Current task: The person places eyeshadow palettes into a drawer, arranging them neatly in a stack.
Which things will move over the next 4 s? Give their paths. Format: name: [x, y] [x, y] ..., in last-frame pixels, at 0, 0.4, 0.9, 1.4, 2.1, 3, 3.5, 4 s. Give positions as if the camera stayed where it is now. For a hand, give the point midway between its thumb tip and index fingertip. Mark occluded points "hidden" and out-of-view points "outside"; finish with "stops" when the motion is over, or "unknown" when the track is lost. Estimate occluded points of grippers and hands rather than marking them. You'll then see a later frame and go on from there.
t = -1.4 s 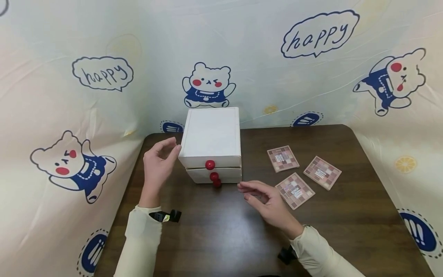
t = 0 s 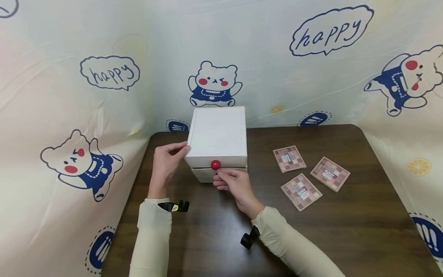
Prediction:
white drawer with red knob: [216, 162] [216, 162] [216, 162] [216, 164] [216, 169] [215, 173] [215, 176] [214, 178]
right hand: [210, 173] [208, 167] [208, 166] [209, 168] [209, 175] [207, 186] [207, 191] [207, 196]

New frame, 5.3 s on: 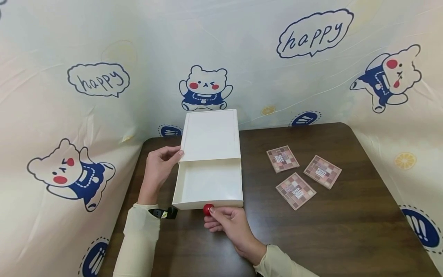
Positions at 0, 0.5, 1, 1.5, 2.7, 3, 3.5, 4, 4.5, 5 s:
right hand: [201, 212] [201, 214] [202, 215] [205, 216] [246, 211] [258, 204] [275, 196] [291, 194] [296, 196] [298, 197]

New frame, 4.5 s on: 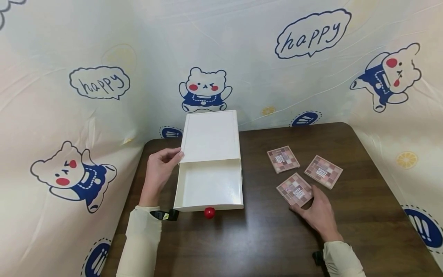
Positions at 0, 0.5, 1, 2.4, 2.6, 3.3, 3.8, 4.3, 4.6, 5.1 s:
pink eyeshadow palette: [296, 191] [296, 191] [296, 187] [278, 171] [274, 171] [249, 172] [225, 176] [206, 184] [199, 185] [193, 185]
right hand: [296, 196] [299, 197] [299, 192] [287, 178] [283, 177] [258, 175] [234, 176] [212, 181] [204, 181] [197, 181]

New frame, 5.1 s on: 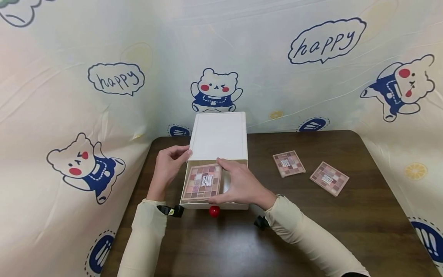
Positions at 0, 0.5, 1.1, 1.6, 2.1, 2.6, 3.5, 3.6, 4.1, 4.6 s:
right hand: [205, 179] [197, 182] [197, 183] [202, 181] [225, 173] [244, 171] [273, 167] [275, 167] [283, 166] [283, 170]

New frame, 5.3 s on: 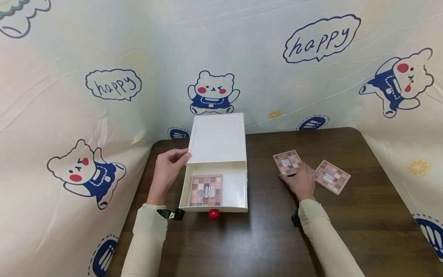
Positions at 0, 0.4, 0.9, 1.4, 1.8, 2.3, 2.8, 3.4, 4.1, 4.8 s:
pink eyeshadow palette: [289, 163] [288, 162] [284, 157] [276, 152] [267, 151] [248, 160] [228, 169] [208, 181] [202, 187] [200, 190]
right hand: [285, 170] [286, 169] [284, 164] [278, 162] [269, 161] [254, 168] [234, 174] [214, 184] [204, 186] [200, 188]

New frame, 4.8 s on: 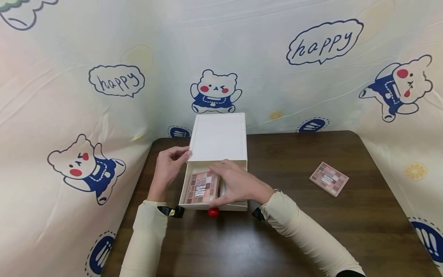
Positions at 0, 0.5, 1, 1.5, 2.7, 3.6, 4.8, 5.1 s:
pink eyeshadow palette: [329, 179] [329, 179] [329, 179] [329, 179] [329, 179] [330, 178] [326, 171] [320, 169]
right hand: [202, 186] [205, 183] [227, 176] [255, 171] [314, 174] [331, 185] [332, 176] [327, 172]

